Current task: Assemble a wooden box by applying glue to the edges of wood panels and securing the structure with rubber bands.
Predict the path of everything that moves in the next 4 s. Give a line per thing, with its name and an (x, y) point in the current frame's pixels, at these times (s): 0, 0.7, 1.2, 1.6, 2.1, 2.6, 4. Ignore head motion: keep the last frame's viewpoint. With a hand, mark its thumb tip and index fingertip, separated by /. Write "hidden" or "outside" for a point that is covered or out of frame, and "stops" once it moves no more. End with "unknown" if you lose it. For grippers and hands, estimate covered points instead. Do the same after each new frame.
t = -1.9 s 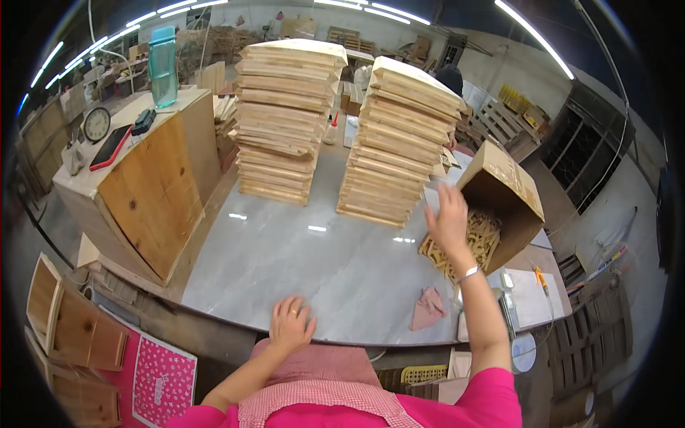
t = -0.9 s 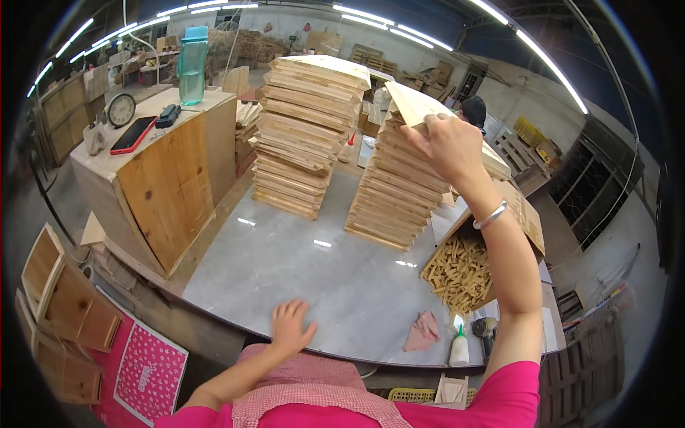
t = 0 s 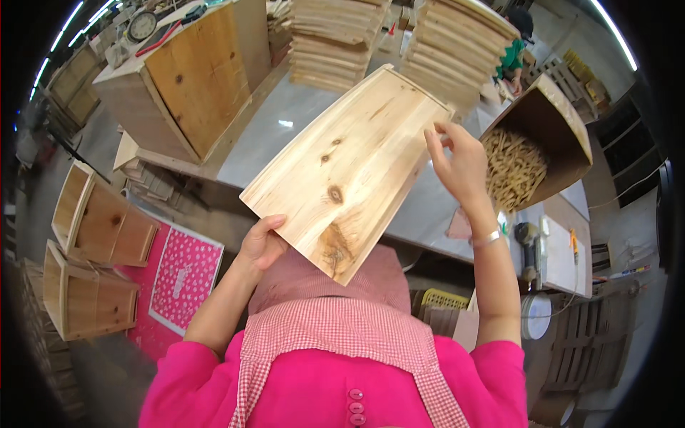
knotty wood panel with plain frame: (348, 171) (320, 196) (303, 154) (310, 185) (310, 189) (310, 193) hidden
smooth wood panel with plain frame: (398, 203) (357, 224) (358, 215) (358, 215) (358, 215) (358, 215) (361, 170)
left hand: (282, 218)/(294, 199) (267, 233)/(267, 230) (230, 223)/(224, 204) (264, 235)/(275, 222) (279, 251)/(294, 232) (289, 240)/(299, 226) (288, 191)/(282, 188)
right hand: (429, 137)/(437, 126) (363, 134)/(366, 131) (369, 113)/(381, 100) (402, 214)/(409, 207) (387, 275)/(402, 265) (396, 280)/(402, 285) (439, 171)/(444, 164)

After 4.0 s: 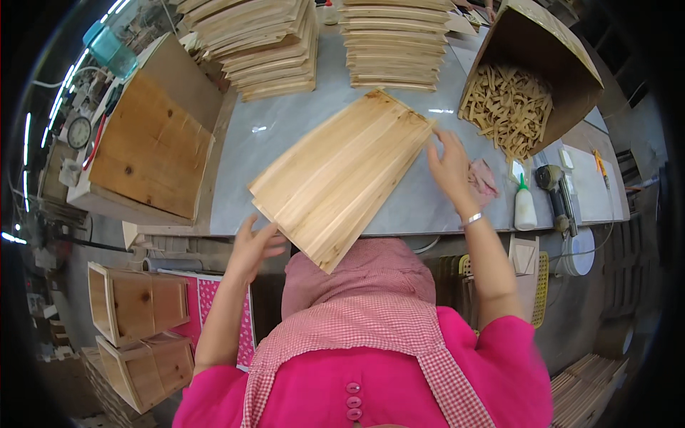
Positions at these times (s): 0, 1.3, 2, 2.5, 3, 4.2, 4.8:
smooth wood panel with plain frame: (340, 177) (326, 184) (332, 182) (344, 229) stops
knotty wood panel with X brace: hidden hidden outside outside outside (279, 172) (300, 214)
pale wood panel with X brace: hidden hidden hidden hidden hidden (321, 210) (327, 244)
left hand: (275, 224)/(272, 217) (293, 260)/(276, 250) (266, 244)/(250, 234) outside outside (202, 266)/(216, 241) (235, 263)/(231, 254)
right hand: (432, 141)/(435, 131) (374, 121)/(381, 116) (382, 128)/(384, 120) (378, 127)/(379, 120) (382, 130)/(383, 123) (397, 114)/(394, 107) (352, 136)/(359, 129)

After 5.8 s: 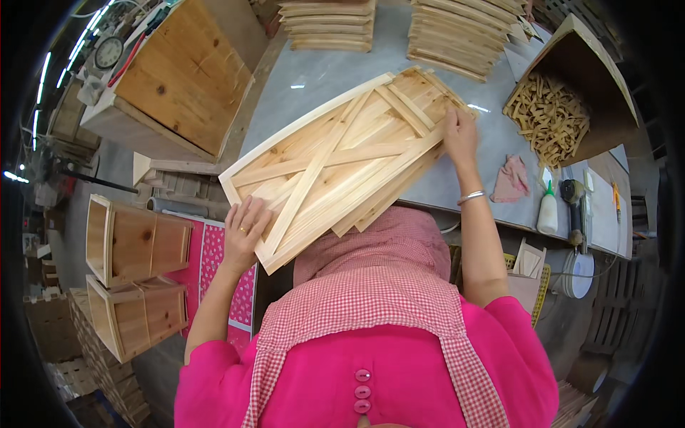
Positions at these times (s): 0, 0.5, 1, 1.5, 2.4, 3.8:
knotty wood panel with X brace: (334, 163) (322, 146) (378, 185) (367, 182) (361, 174) (370, 177)
pale wood panel with X brace: (359, 201) (350, 158) (338, 145) (324, 158) (329, 144) (339, 145)
left hand: (264, 231)/(267, 211) (253, 225)/(253, 201) (257, 180)/(259, 171) (268, 205)/(266, 201) (257, 188)/(261, 182) (258, 193)/(261, 189)
right hand: (453, 109)/(452, 112) (449, 23)/(450, 55) (395, 22)/(413, 39) (384, 91)/(393, 84) (401, 96)/(418, 95) (403, 95)/(408, 94)

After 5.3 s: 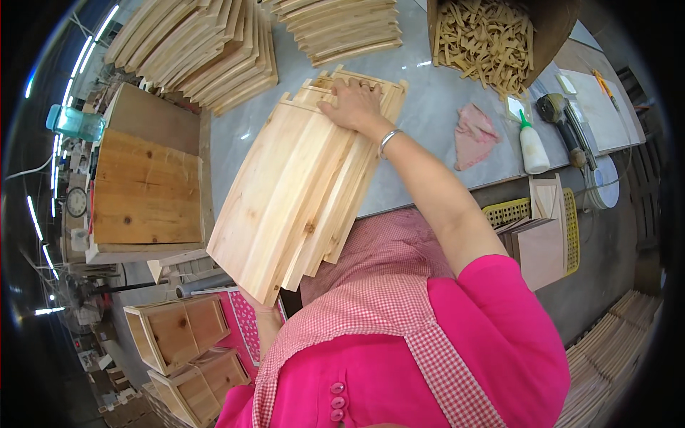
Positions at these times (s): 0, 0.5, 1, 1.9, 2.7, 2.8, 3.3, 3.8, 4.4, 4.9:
white glue bottle with green nozzle: (533, 148) (533, 148) (533, 140) (431, 78) (404, 72) (416, 75) (370, 64) (388, 76) (332, 76) (393, 93)
left hand: (236, 272)/(248, 255) (211, 283)/(217, 277) (284, 133)/(278, 123) (295, 132)/(286, 122) stops
right hand: (322, 106)/(337, 94) (372, 98)/(383, 79) (529, 144)/(550, 140) (431, 78)/(451, 72) (400, 71)/(417, 62) (412, 73)/(429, 62) (364, 64)/(387, 51) (387, 78)/(405, 58) (328, 77)/(349, 60) (394, 94)/(410, 72)

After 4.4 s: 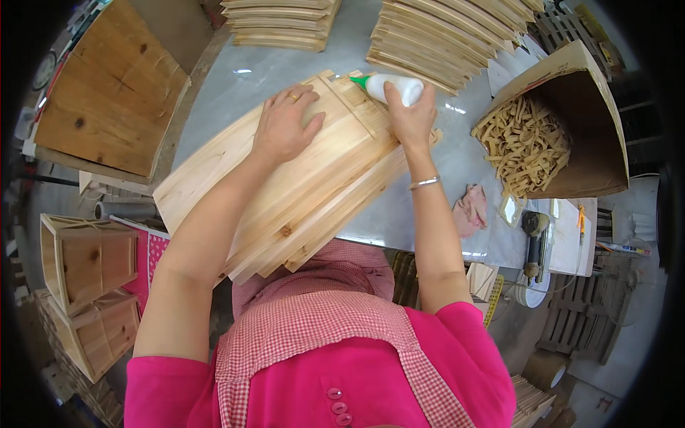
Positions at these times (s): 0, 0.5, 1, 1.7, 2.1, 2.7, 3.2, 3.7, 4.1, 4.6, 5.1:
white glue bottle with green nozzle: (392, 89) (441, 149) (359, 86) (423, 185) (426, 180) (329, 249) (246, 309) (342, 247) (441, 182) (428, 195) (328, 276)
left hand: (318, 116)/(314, 99) (317, 114)/(313, 95) (320, 115)/(309, 92) (316, 113)/(305, 88) (271, 181)/(283, 131) (282, 175)/(291, 121) (303, 167)/(274, 124) (265, 184)/(281, 128) (264, 191)/(280, 130) (262, 185)/(280, 129) (274, 186)/(288, 124)
right hand: (387, 86)/(413, 82) (440, 148)/(463, 138) (357, 85)/(388, 76) (435, 179)/(439, 180) (436, 171)/(440, 175) (348, 234)/(368, 221) (259, 296)/(273, 273) (354, 239)/(366, 223) (449, 178)/(448, 181) (436, 188)/(440, 190) (342, 265)/(359, 248)

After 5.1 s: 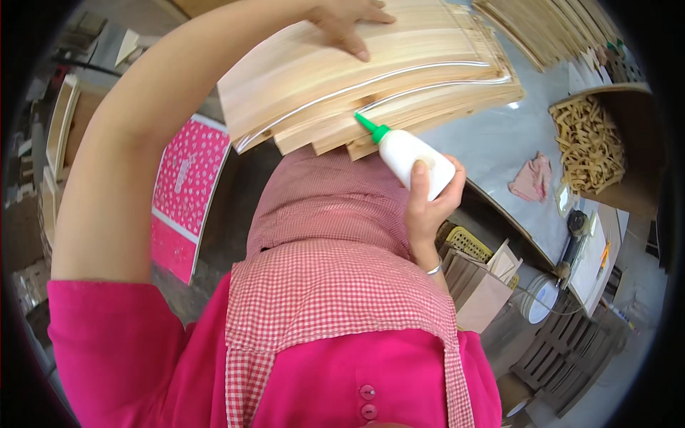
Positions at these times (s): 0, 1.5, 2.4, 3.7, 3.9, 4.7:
white glue bottle with green nozzle: (413, 160) (524, 133) (391, 180) (548, 132) (548, 134) (446, 170)
smooth wood panel with plain frame: (417, 108) (417, 108) (417, 108) (412, 92) (410, 90) (396, 92)
knotty wood panel with X brace: (380, 96) (380, 96) (380, 96) (373, 76) (370, 76) (355, 74)
pale wood panel with X brace: (337, 64) (337, 64) (337, 64) (326, 46) (323, 47) (318, 43)
left hand: (360, 64)/(388, 19) (344, 61)/(380, 18) (359, 61)/(384, 15) (270, 112)/(315, 111) (267, 110)/(314, 107) (284, 98)/(336, 102)
right hand: (419, 164)/(437, 157) (533, 134)/(531, 142) (389, 185)/(417, 172) (557, 134)/(552, 143) (556, 135)/(553, 146) (448, 173)/(475, 162)

